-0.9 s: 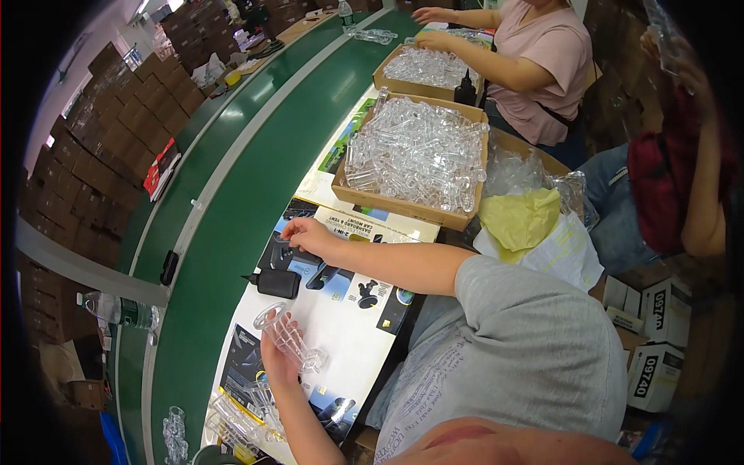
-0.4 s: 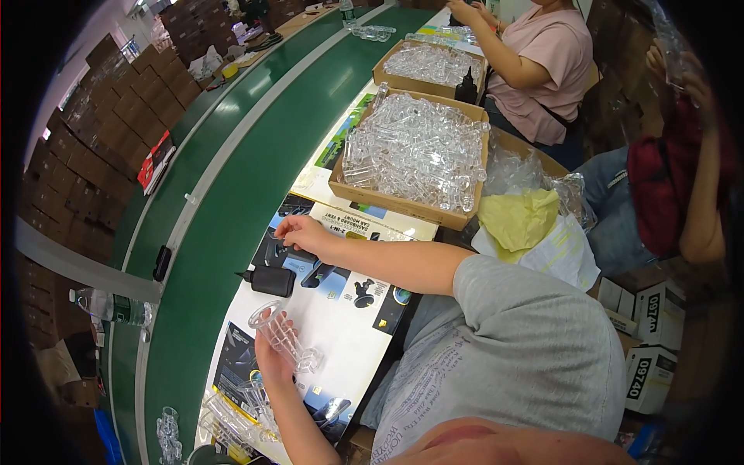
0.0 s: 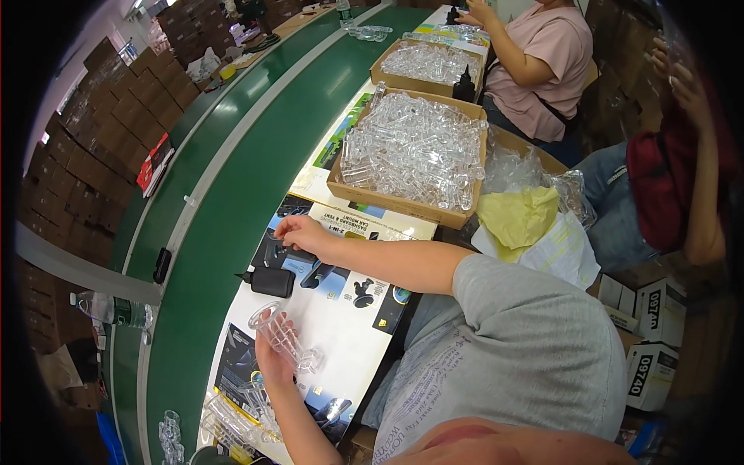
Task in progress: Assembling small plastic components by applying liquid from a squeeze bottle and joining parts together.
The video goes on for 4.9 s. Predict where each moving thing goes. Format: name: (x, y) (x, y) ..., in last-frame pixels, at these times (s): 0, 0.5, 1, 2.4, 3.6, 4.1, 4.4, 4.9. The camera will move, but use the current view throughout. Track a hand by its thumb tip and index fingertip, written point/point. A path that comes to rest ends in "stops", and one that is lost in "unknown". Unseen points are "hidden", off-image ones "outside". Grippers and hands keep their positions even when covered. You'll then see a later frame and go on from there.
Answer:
clear plastic flared tube assembly: (285, 337) (283, 340) (296, 328) stops
left hand: (262, 329)/(266, 312) (261, 328)/(265, 310) (273, 319)/(276, 304) stops
right hand: (282, 240)/(275, 238) (281, 242)/(273, 237) (300, 221)/(292, 213) (305, 216)/(295, 208) stops

